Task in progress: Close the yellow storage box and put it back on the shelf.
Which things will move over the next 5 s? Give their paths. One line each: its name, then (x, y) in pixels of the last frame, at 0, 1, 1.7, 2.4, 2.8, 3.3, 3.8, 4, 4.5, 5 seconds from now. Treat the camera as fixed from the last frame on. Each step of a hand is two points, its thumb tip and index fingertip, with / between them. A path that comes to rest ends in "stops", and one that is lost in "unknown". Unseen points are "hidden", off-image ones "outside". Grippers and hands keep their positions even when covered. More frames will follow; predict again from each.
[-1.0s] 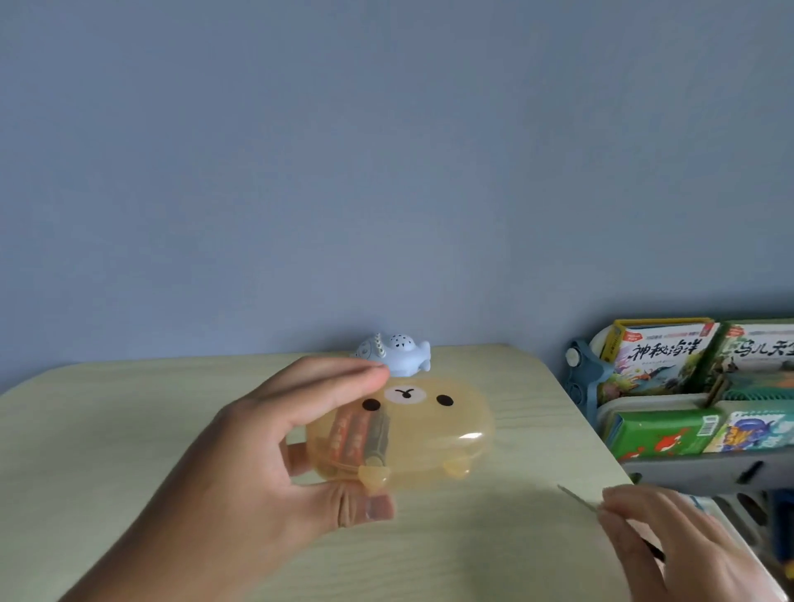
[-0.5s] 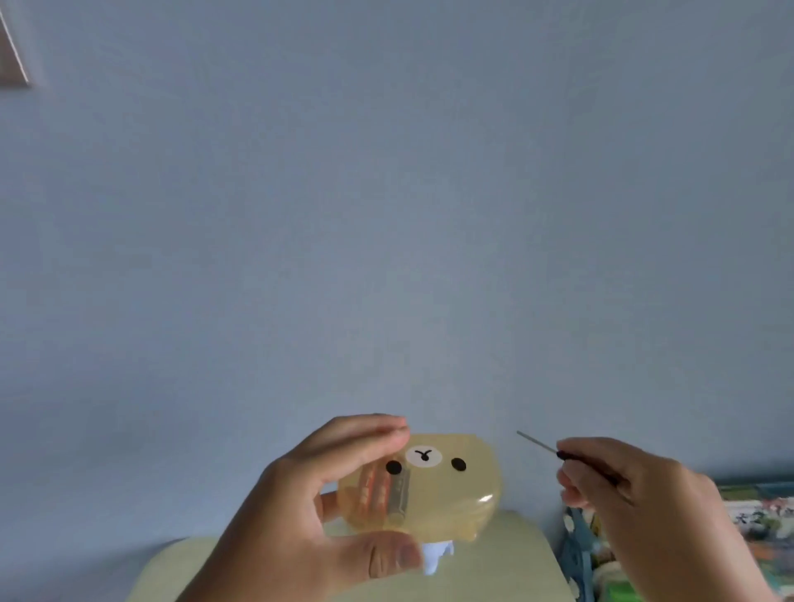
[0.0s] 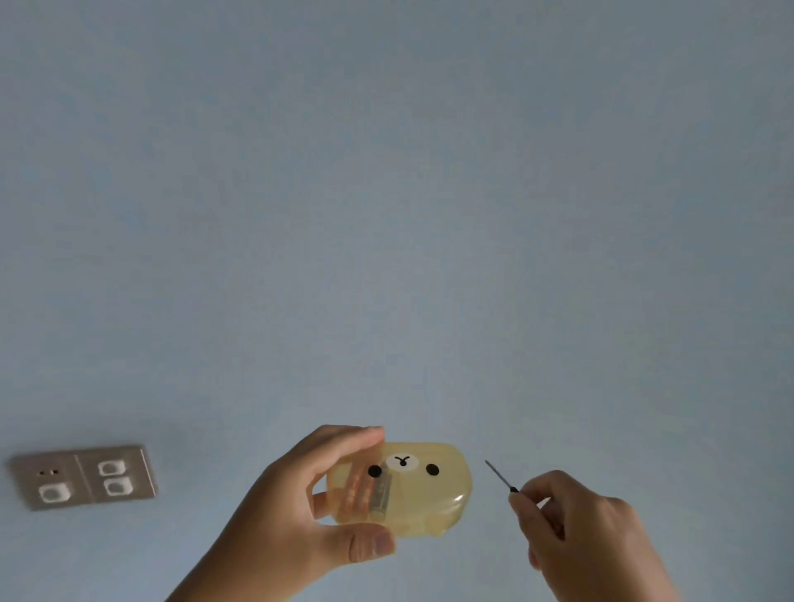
yellow bear-face storage box: (399, 488) (753, 466) hidden hidden hidden hidden hidden hidden hidden outside
small screwdriver: (515, 492) outside hidden hidden hidden hidden hidden hidden hidden hidden
left hand: (397, 562)/(390, 445) (769, 554)/(694, 377) unknown
right hand: (508, 497)/(517, 518) outside unknown

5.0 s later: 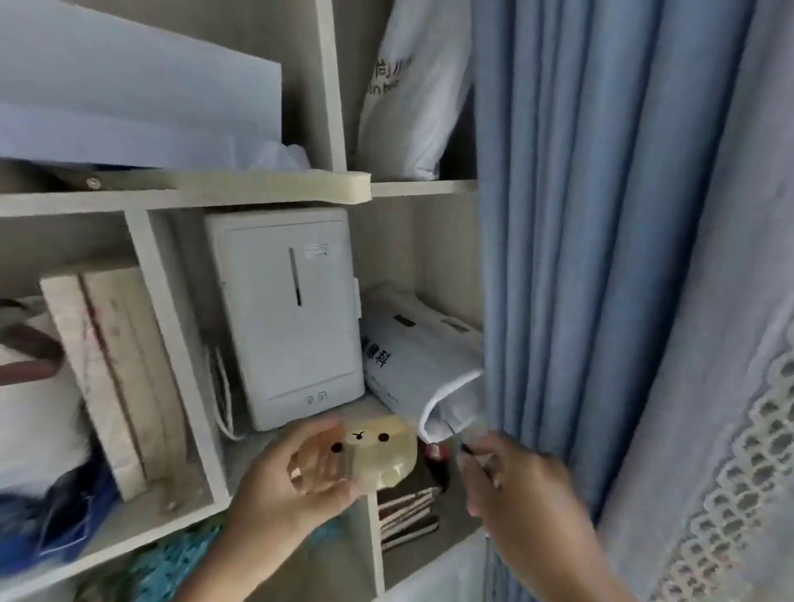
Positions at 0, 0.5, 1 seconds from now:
yellow bear-face storage box: (360, 454) (291, 443) (297, 430)
small screwdriver: (466, 449) (361, 417) (350, 411)
left hand: (369, 507)/(350, 434) (302, 472)/(274, 414) (305, 447)/(278, 397)
right hand: (460, 450)/(471, 451) (359, 416)/(365, 431) (350, 405)/(352, 416)

